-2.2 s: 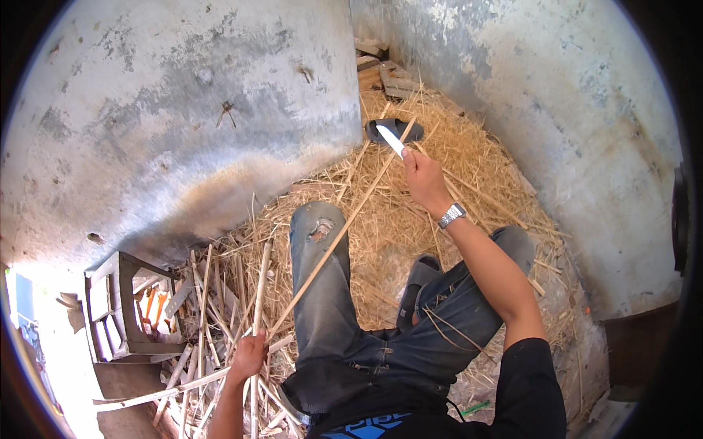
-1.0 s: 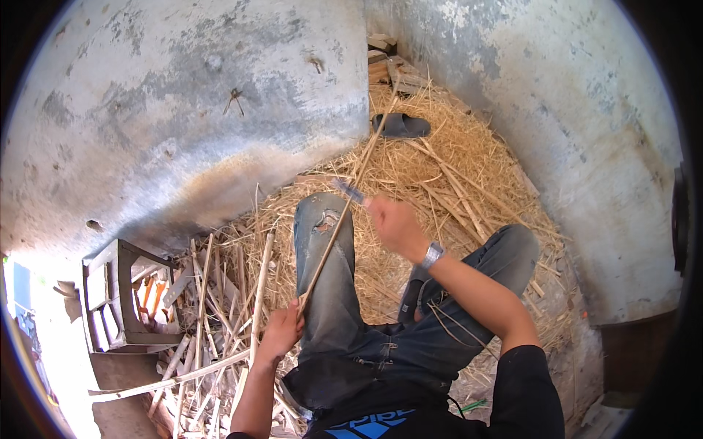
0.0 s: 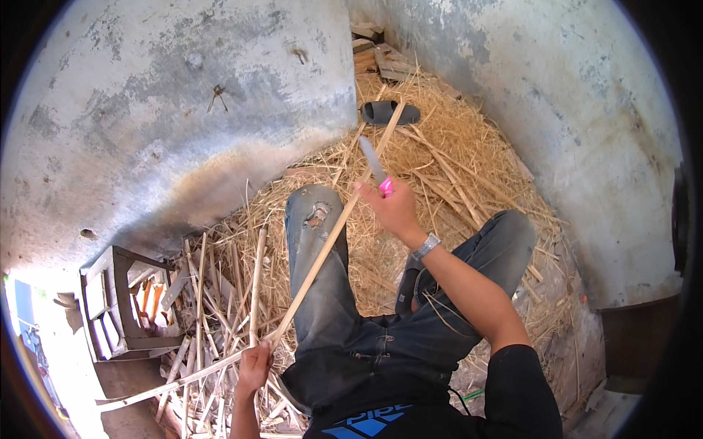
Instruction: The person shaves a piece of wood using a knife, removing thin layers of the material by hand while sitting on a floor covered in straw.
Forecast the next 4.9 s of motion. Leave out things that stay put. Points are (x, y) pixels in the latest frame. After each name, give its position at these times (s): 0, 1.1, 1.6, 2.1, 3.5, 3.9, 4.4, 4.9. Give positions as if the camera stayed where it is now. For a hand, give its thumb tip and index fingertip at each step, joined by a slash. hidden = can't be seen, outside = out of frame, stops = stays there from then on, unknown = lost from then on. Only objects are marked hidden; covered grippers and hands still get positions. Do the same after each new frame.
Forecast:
knife with pink handle: (380, 176) (384, 161) (338, 224) (326, 272) (360, 197) (376, 149) (366, 169) (340, 209)
long bamboo strip: (332, 238) (309, 270) (317, 260) (337, 225) (327, 216) (304, 259) (308, 256) (316, 236)
left hand: (264, 343)/(269, 366) (236, 358)/(236, 377) (241, 356)/(243, 375) (268, 329)/(271, 351) (284, 328)/(288, 343) (243, 370)/(245, 373) (237, 365)/(235, 361) (254, 348)/(253, 349)
right hand: (357, 187)/(383, 204) (396, 163)/(404, 182) (351, 225)/(367, 231) (331, 275)/(351, 278) (366, 200)/(379, 217) (382, 151)/(392, 170) (372, 171)/(382, 190) (344, 214)/(360, 230)

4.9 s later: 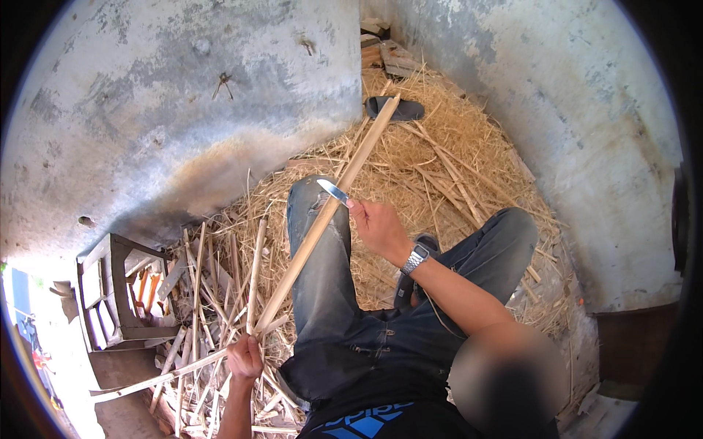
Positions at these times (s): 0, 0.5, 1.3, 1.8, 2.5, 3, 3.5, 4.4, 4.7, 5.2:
knife with pink handle: (345, 200) (319, 256) (323, 266) (366, 194) (361, 194) (358, 191) (354, 189) (466, 72) (407, 106) (437, 81)
long bamboo strip: (319, 227) (334, 177) (350, 177) (354, 190) (352, 198) (349, 200) (363, 175) (382, 80) (406, 91) (381, 82)
left hand: (252, 339)/(251, 341) (292, 272)/(295, 289) (304, 269)/(302, 278) (305, 279)/(316, 300) (300, 286)/(311, 306) (300, 285)/(312, 304) (318, 273)/(321, 277) (367, 137)/(365, 141) (373, 173)/(370, 170) (345, 157)/(348, 157)
right hand: (349, 205)/(364, 222) (327, 259)/(342, 275) (326, 277)/(342, 276) (375, 198)/(384, 217) (366, 197)/(371, 209) (330, 265)/(343, 272) (342, 217)/(356, 214) (444, 71)/(442, 73) (394, 123)/(407, 131) (441, 84)/(431, 88)

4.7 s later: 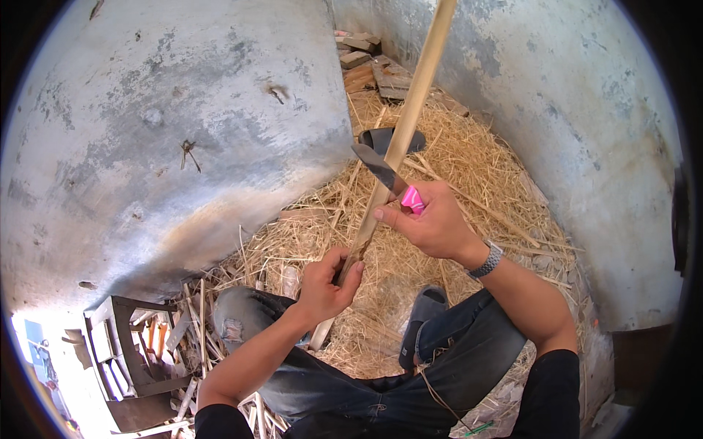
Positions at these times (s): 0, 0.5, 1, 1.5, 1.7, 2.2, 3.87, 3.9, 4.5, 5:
knife with pink handle: (397, 184) (436, 142) (441, 150) (428, 165) (422, 175) (388, 219) (383, 211) (386, 210) (394, 221) (386, 227)
long bamboo strip: (397, 150) (362, 146) (393, 144) (393, 148) (391, 148) (381, 145) (369, 143) (370, 142) (383, 143) (404, 145)
left hand: (360, 265)/(356, 260) (323, 256)/(328, 250) (338, 266)/(339, 258) (338, 270)/(337, 263) (335, 272)/(334, 267) (331, 267)/(331, 265) (329, 263)/(327, 269) (329, 262)/(327, 268) (333, 267)/(333, 265) (350, 266)/(346, 257)
right hand: (379, 212)/(397, 218) (441, 147)/(428, 151) (442, 157)/(433, 120) (439, 172)/(421, 142) (434, 184)/(413, 152) (406, 227)/(379, 197) (395, 233)/(368, 205) (396, 230)/(369, 201) (380, 235)/(375, 214) (369, 239)/(388, 239)

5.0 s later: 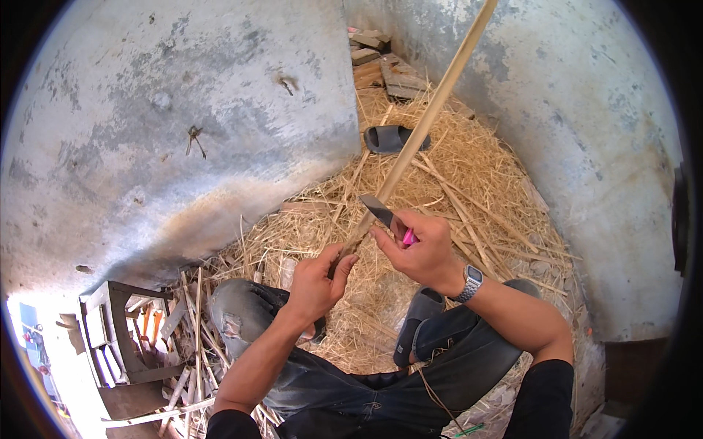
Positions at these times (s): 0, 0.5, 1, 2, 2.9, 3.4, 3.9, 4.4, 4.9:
knife with pink handle: (393, 222) (369, 263) (397, 220) (459, 174) (491, 192) (453, 232) (433, 244) (434, 236) (420, 197)
long bamboo strip: (414, 143) (383, 133) (403, 133) (437, 150) (404, 138) (434, 182) (385, 190) (394, 196) (348, 203)
left hand: (354, 260)/(351, 250) (339, 250)/(337, 245) (343, 259)/(344, 256) (359, 267)/(359, 259) (302, 222)/(309, 208) (283, 287)/(288, 290) (329, 268)/(317, 262) (319, 287)/(310, 277) (291, 308)/(280, 301)
right hand: (375, 233)/(394, 234) (362, 275)/(376, 271) (369, 234)/(382, 231) (434, 172)/(438, 189) (490, 139)/(479, 134) (444, 188)/(436, 189) (422, 197)/(416, 205) (415, 190)/(412, 196) (418, 197)/(408, 201)

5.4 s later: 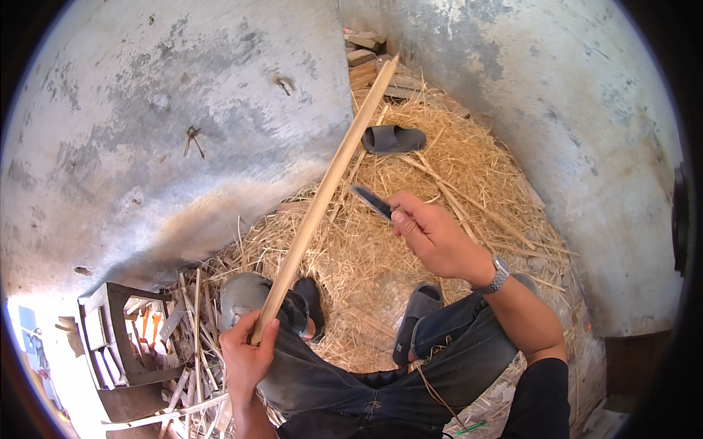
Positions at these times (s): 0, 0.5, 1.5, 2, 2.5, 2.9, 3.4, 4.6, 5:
knife with pink handle: (392, 215) (358, 248) (355, 277) (351, 295) (379, 238) (375, 253) (361, 266) (414, 178) (365, 284)
long bamboo strip: (319, 209) (320, 235) (309, 244) (316, 249) (317, 250) (315, 252) (315, 266) (316, 308) (311, 304)
left hand: (273, 324)/(266, 317) (286, 341)/(271, 331) (288, 348)/(273, 334) (293, 357)/(277, 344) (293, 360)/(277, 347) (291, 368)/(275, 354) (287, 381)/(272, 368) (268, 420)/(259, 411) (269, 418)/(259, 408)
right hand: (393, 219)/(391, 221) (367, 254)/(364, 244) (347, 286)/(376, 281) (348, 300)/(375, 293) (371, 245)/(398, 246) (366, 264)/(390, 264) (356, 275)/(380, 274) (409, 188)/(428, 204) (363, 296)/(384, 289)

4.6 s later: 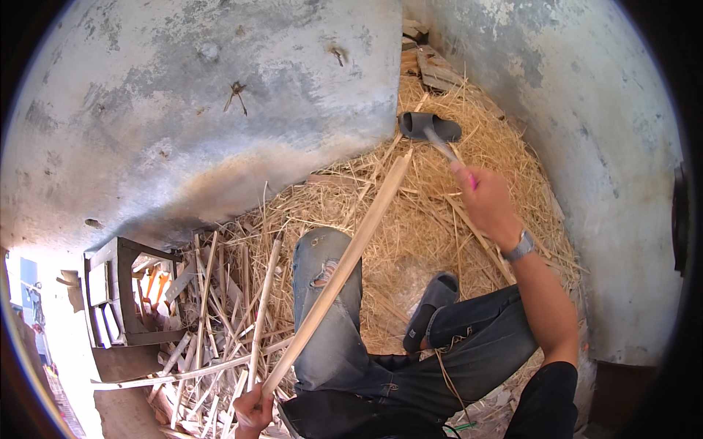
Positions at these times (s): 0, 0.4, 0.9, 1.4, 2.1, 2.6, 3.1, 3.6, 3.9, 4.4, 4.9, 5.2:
knife with pink handle: (457, 162) (396, 261) (462, 208) (532, 139) (482, 158) (484, 144) (491, 136) (458, 168) (440, 189) (394, 252) (429, 197) (431, 191)
long bamboo strip: (335, 283) (330, 279) (341, 253) (431, 217) (397, 192) (421, 191) (433, 196) (418, 194) (411, 191) (375, 193) (389, 197) (387, 197)
left hand: (271, 396)/(263, 385) (272, 394)/(263, 383) (271, 376)/(260, 365) (387, 312)/(383, 294) (394, 218)/(396, 193) (401, 215)/(414, 219) (412, 217)/(426, 221) (402, 209)/(418, 225) (399, 199)/(419, 208) (371, 178)/(397, 184) (381, 184)/(404, 189) (384, 185)/(404, 189)
right hand: (453, 171)/(465, 190) (394, 273)/(413, 269) (476, 134)/(473, 160) (505, 137)/(498, 137) (486, 156)/(477, 143) (482, 151)/(484, 123) (485, 151)/(487, 117) (457, 181)/(456, 147) (442, 199)/(440, 164) (405, 264)/(386, 238) (431, 212)/(420, 178) (432, 204)/(426, 168)

